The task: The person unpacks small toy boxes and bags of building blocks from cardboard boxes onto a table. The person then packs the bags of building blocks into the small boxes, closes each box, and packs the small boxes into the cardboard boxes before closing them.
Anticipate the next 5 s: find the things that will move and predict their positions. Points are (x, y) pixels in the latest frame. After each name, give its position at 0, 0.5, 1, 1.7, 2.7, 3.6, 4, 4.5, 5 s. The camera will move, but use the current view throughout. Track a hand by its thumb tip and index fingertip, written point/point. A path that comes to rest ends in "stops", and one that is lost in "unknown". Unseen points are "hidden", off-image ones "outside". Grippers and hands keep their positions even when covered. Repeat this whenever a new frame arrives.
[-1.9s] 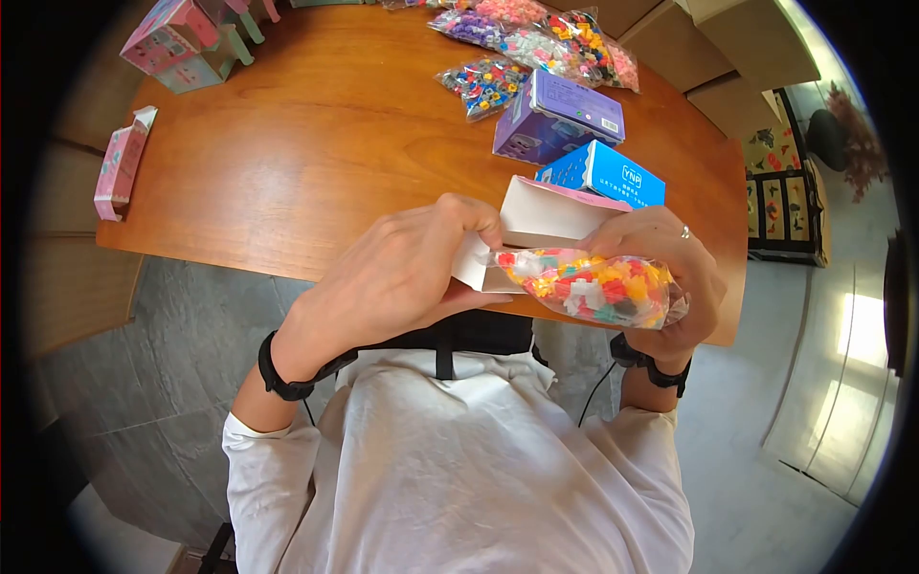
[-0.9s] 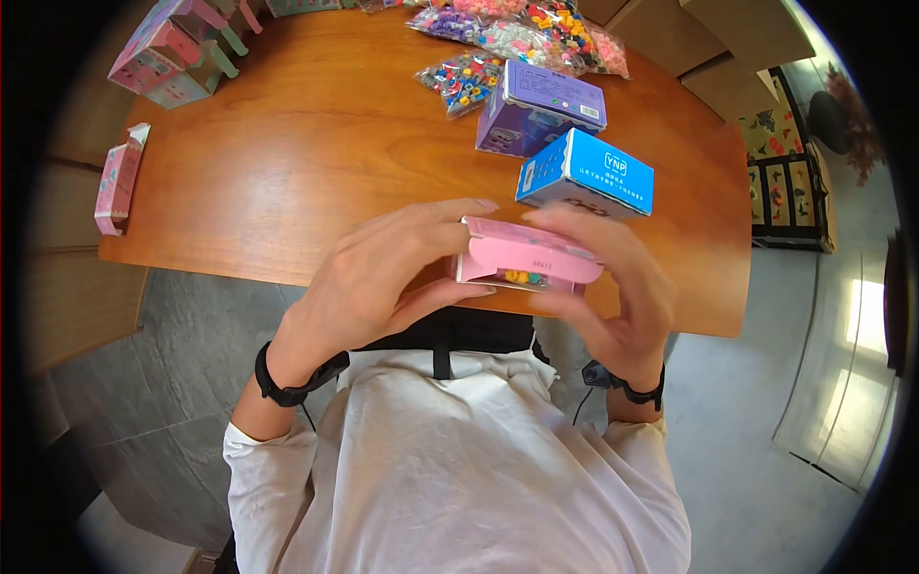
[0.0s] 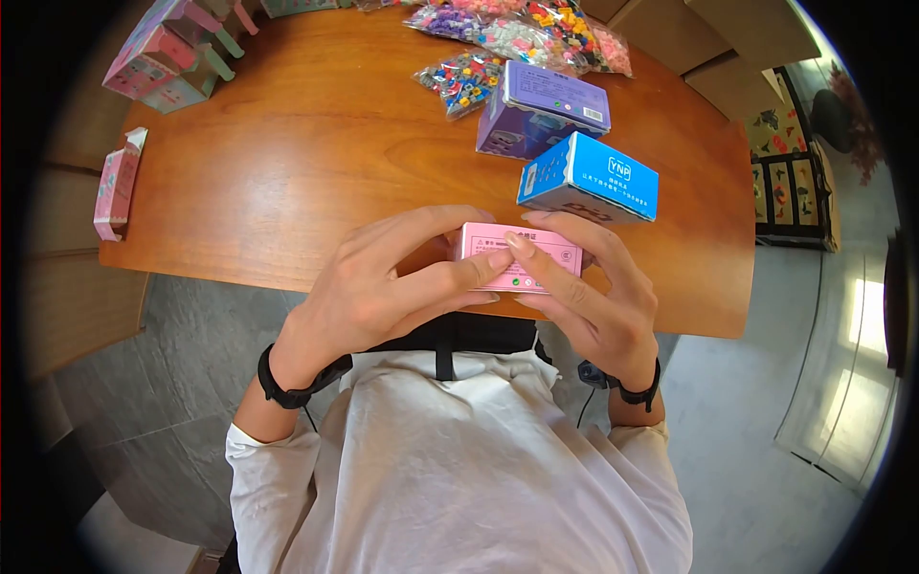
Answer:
light pink toy box: (520, 258) (571, 255) (557, 234) (532, 240) outside hidden hidden hidden hidden
blue toy box: (589, 181) (589, 181) (577, 172) (553, 178) outside hidden hidden hidden hidden
dark purple toy box: (543, 112) (543, 112) (543, 112) (557, 127) outside hidden hidden hidden hidden
left hand: (478, 302)/(498, 256) (546, 268)/(598, 231) (533, 251)/(568, 71) (519, 255)/(572, 126) unknown
right hand: (517, 298)/(513, 245) (589, 276)/(628, 231) (555, 257)/(624, 169) (559, 302)/(596, 170) (635, 136)/(597, 56) unknown

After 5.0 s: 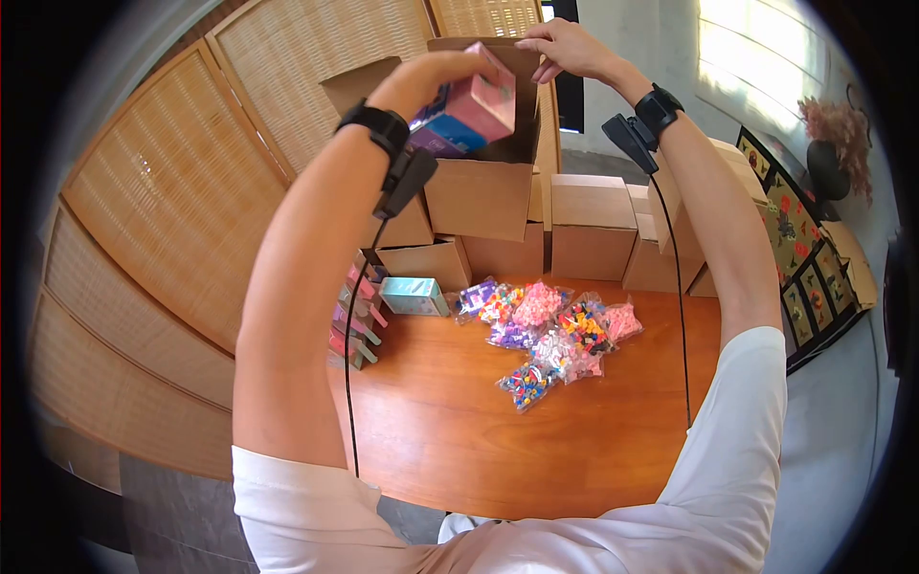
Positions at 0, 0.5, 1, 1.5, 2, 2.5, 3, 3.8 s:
light pink toy box: (485, 98) (508, 139) (618, 155) (618, 155) (618, 155) (618, 155) (618, 155) hidden
blue toy box: (448, 133) (528, 142) (596, 156) (596, 156) (596, 156) (596, 156) (596, 156) hidden
cardboard box: (481, 187) (483, 177) (479, 182) (582, 176) (616, 188) stops
left hand: (496, 67)/(497, 73) (510, 142)/(461, 123) (473, 185)/(466, 169) (567, 170)/(576, 148) (605, 164)/(600, 141) (585, 148)/(582, 121) (594, 155)/(587, 157) (591, 153)/(557, 126)
right hand: (522, 42)/(523, 50) (492, 57)/(493, 65) (507, 48)/(508, 50) (605, 24)/(611, 25) (643, 51)/(669, 53) (635, 83)/(628, 55) (616, 99)/(636, 75) (632, 138)/(631, 140)

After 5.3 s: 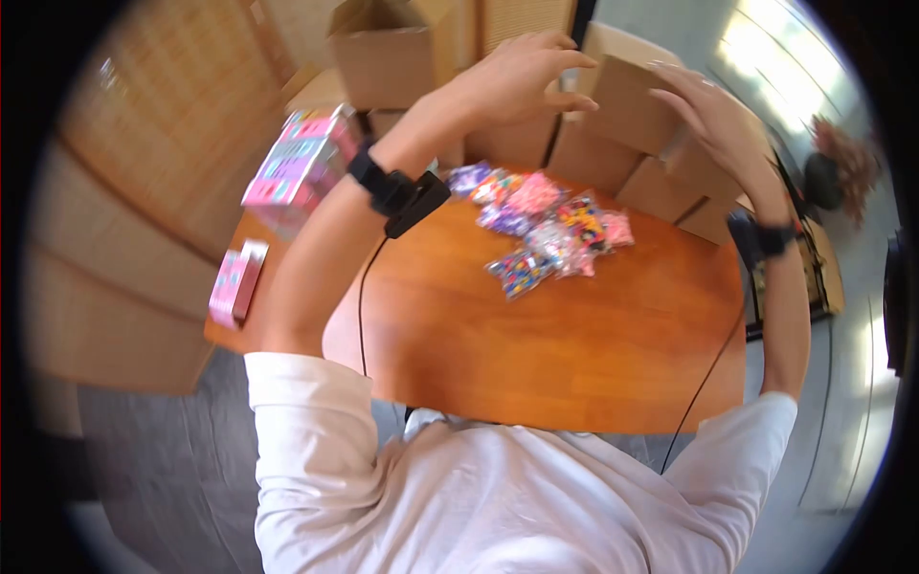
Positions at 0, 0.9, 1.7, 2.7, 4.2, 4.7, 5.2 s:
bright pink toy box: (276, 198) (276, 198) (420, 250) (549, 311) (556, 311) (551, 314) (545, 316)
bag of mostly white blocks: (553, 243) (553, 243) (553, 243) (653, 234) (574, 323) (553, 314) hidden
left hand: (585, 96)/(595, 62) (270, 242)/(264, 208) (420, 286)/(372, 213) (537, 326)/(550, 294) (541, 339)/(534, 290) (529, 318)/(534, 279) (524, 335)/(520, 310)
right hand: (672, 94)/(661, 69) (631, 302)/(616, 305) (620, 294)/(613, 287) (681, 256)/(655, 229) (579, 333)/(574, 297) (580, 316)/(594, 265) (557, 342)/(557, 312)

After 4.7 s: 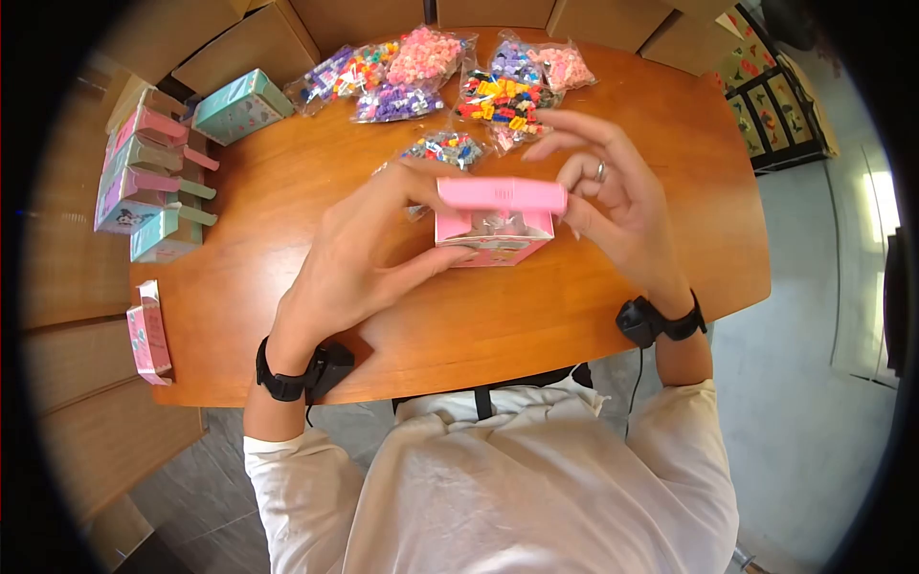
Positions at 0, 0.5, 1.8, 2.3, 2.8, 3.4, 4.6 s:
bright pink toy box: (495, 224) (493, 230) (500, 225) (661, 137) (661, 136) stops
teal toy box: (167, 234) (167, 234) (167, 234) (167, 234) (173, 228) (286, 265) (503, 276)
bag of red, yellow and black blocks: (504, 99) (504, 99) (504, 99) (504, 99) (504, 99) (504, 99) (583, 404)
left hand: (458, 244)/(440, 175) (460, 275)/(439, 237) (449, 258)/(464, 224) (167, 221)/(169, 186) (159, 252)/(166, 221) (269, 305)/(252, 288) (476, 331)/(440, 304)
right hand: (548, 210)/(546, 117) (522, 267)/(505, 219) (527, 253)/(503, 213) (693, 144)/(695, 110) (692, 148)/(705, 106) (669, 160)/(672, 121) (676, 405)/(588, 292)

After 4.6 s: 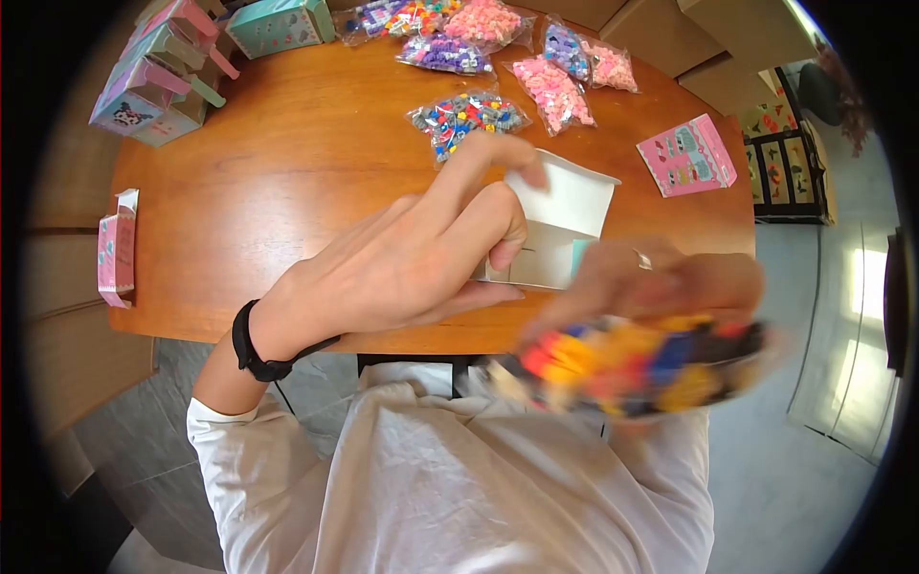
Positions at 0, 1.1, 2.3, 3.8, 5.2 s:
teal toy box: (549, 232) (534, 229) (521, 236) (674, 174) (674, 174)
bag of red, yellow and black blocks: (632, 366) (530, 249) hidden hidden hidden
lilac toy box: (138, 103) (138, 103) (138, 103) (139, 124) (476, 291)
bag of blue, grey and red blocks: (465, 121) (465, 121) (465, 121) (465, 121) (520, 473)
left hand: (499, 288)/(480, 245) (496, 283)/(482, 216) (482, 284)/(523, 252) (124, 151)/(101, 121) (452, 350)/(482, 315)
right hand: (719, 374)/(667, 247) (590, 256)/(607, 206) (560, 277)/(557, 232) (556, 206)/(562, 121) (495, 434)/(477, 428)

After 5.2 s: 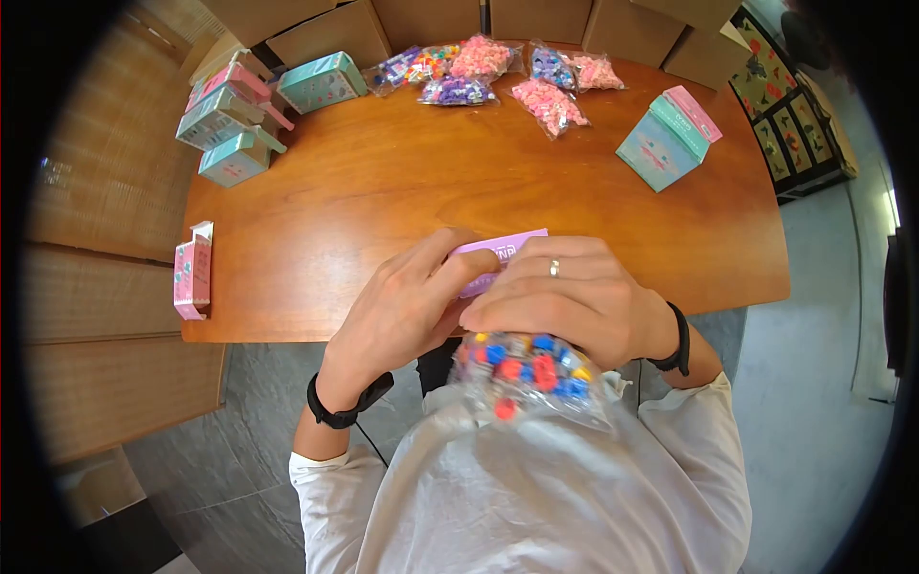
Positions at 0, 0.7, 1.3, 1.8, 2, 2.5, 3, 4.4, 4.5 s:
lilac toy box: (498, 261) (519, 252) (519, 249) (518, 248) (516, 237) (519, 232) (524, 243) (516, 232) (515, 230)
bag of blue, grey and red blocks: (528, 376) (565, 344) (562, 302) (535, 256) (511, 259) (494, 260) (516, 253) hidden hidden
left hand: (479, 303)/(494, 261) (489, 290)/(488, 267) (489, 295)/(494, 251) (493, 294)/(458, 238) (493, 303)/(460, 235) (492, 307)/(457, 233) (495, 297)/(468, 230) (512, 287)/(490, 202) (515, 285)/(493, 201)
right hand: (508, 348)/(481, 319) (537, 331)/(522, 291) (545, 315)/(514, 266) (537, 282)/(534, 230) (536, 275)/(524, 223) (536, 272)/(535, 238) (555, 271)/(543, 230) (539, 277)/(528, 234) (535, 270)/(523, 228)

